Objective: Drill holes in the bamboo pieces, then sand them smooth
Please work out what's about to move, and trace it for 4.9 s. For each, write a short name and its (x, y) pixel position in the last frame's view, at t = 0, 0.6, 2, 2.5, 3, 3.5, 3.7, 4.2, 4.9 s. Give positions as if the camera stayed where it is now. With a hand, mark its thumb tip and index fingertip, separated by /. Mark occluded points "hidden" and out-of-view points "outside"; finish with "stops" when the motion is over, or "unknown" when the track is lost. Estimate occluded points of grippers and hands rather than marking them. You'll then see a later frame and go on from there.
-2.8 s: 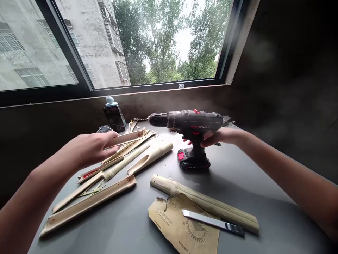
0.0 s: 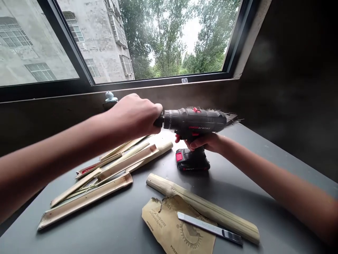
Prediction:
left hand: (158, 127)/(152, 121) (155, 123)/(148, 117) (152, 123)/(160, 118) (156, 124)/(157, 118) (161, 129)/(162, 107) (158, 125)/(161, 117) (155, 125)/(160, 111) (143, 126)/(144, 108) (154, 128)/(155, 116)

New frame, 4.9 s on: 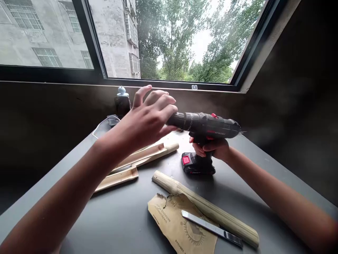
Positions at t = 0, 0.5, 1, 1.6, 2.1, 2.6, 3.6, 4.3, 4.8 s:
left hand: (173, 126)/(175, 115) (168, 116)/(168, 103) (152, 103)/(150, 98) (172, 123)/(175, 121) (174, 128)/(180, 110) (172, 123)/(175, 113) (178, 134)/(185, 114) (142, 109)/(138, 101) (147, 128)/(138, 132)

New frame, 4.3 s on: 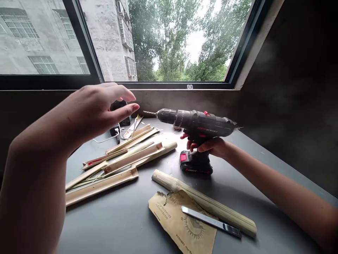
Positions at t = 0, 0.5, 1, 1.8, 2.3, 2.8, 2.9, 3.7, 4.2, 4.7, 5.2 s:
black and red cordless drill: (201, 132) (199, 133) (197, 134) (198, 134) (201, 131) (210, 121) (208, 122) (186, 117) (165, 107) (165, 105) (166, 103)
wide green bamboo half: hidden hidden hidden (125, 131) (120, 147) (117, 158) stops
left hand: (137, 109)/(134, 103) (143, 128)/(135, 132) unknown
right hand: (200, 150)/(187, 138) (197, 149)/(187, 137) (190, 146)/(184, 141) (190, 146)/(185, 142) (190, 138)/(189, 131) (203, 123)/(203, 121) (199, 125)/(200, 122) (180, 124)/(185, 129) (162, 113)/(165, 116) unknown

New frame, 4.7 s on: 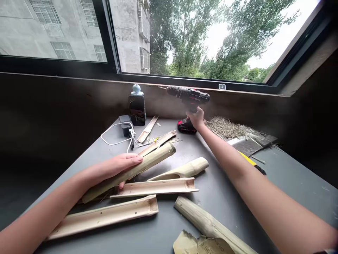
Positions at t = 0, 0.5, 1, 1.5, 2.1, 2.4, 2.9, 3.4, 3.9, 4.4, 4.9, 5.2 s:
black and red cordless drill: (190, 105) (189, 103) (188, 103) (188, 104) (189, 103) (188, 104) (189, 104) (187, 104) (192, 105) (192, 105) (202, 108) (229, 122)
wide green bamboo half: (132, 171) (134, 170) (136, 166) (137, 164) (137, 166) (136, 166) (135, 167) (136, 166) (132, 168) (131, 169) (127, 169) (129, 163)
left hand: (146, 159)/(138, 168) (146, 158)/(138, 168) (146, 158)/(137, 167) (146, 158)/(138, 168) (146, 158)/(138, 168) (146, 158)/(137, 168) (145, 158)/(139, 167) (145, 159)/(137, 168) (146, 158)/(137, 168) (145, 158)/(137, 168) (142, 158)/(135, 163) (139, 155)/(136, 151)

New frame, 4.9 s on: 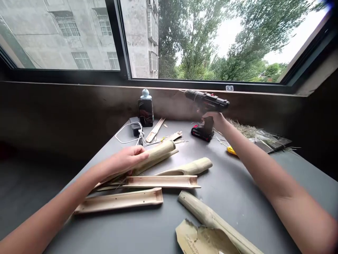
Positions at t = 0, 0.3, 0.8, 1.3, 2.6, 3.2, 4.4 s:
black and red cordless drill: (207, 111) (234, 126) (280, 152) (287, 160) (279, 159) stops
split bamboo piece with pointed end: (161, 182) (161, 182) (161, 183) (158, 132) (173, 134) stops
wide green bamboo half: (138, 163) (139, 155) (144, 159) stops
left hand: (150, 156)/(144, 161) (148, 154)/(145, 151) (161, 180)/(151, 178) (147, 127)/(144, 128) (155, 128)/(150, 128) stops
right hand: (201, 111)/(198, 110) (225, 126)/(221, 122) (268, 158)/(251, 143) (273, 170)/(253, 154) (265, 167)/(249, 159) (263, 168)/(248, 160) (267, 170)/(247, 157)

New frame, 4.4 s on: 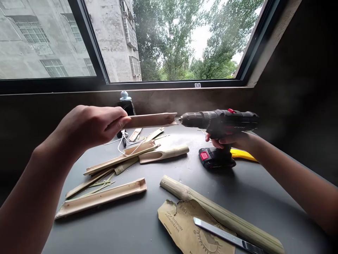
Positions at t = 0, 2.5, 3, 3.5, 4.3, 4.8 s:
black and red cordless drill: (222, 131) (172, 102) stops
split bamboo piece with pointed end: (140, 121) (127, 164) (126, 161) (133, 161) (120, 171) (118, 172)
yellow utility knife: (243, 155) (243, 155) (243, 155) (246, 152) (221, 164) (217, 162)
left hand: (125, 120)/(123, 122) (117, 166)/(113, 174) (113, 165)/(113, 166) (115, 168)/(122, 161) (116, 169)/(121, 166) (136, 200)/(141, 191)
right hand: (220, 143)/(208, 137) (170, 103)/(170, 104) (180, 119)/(180, 111) (255, 157)/(251, 151) (224, 158)/(224, 159) (220, 160)/(218, 155)

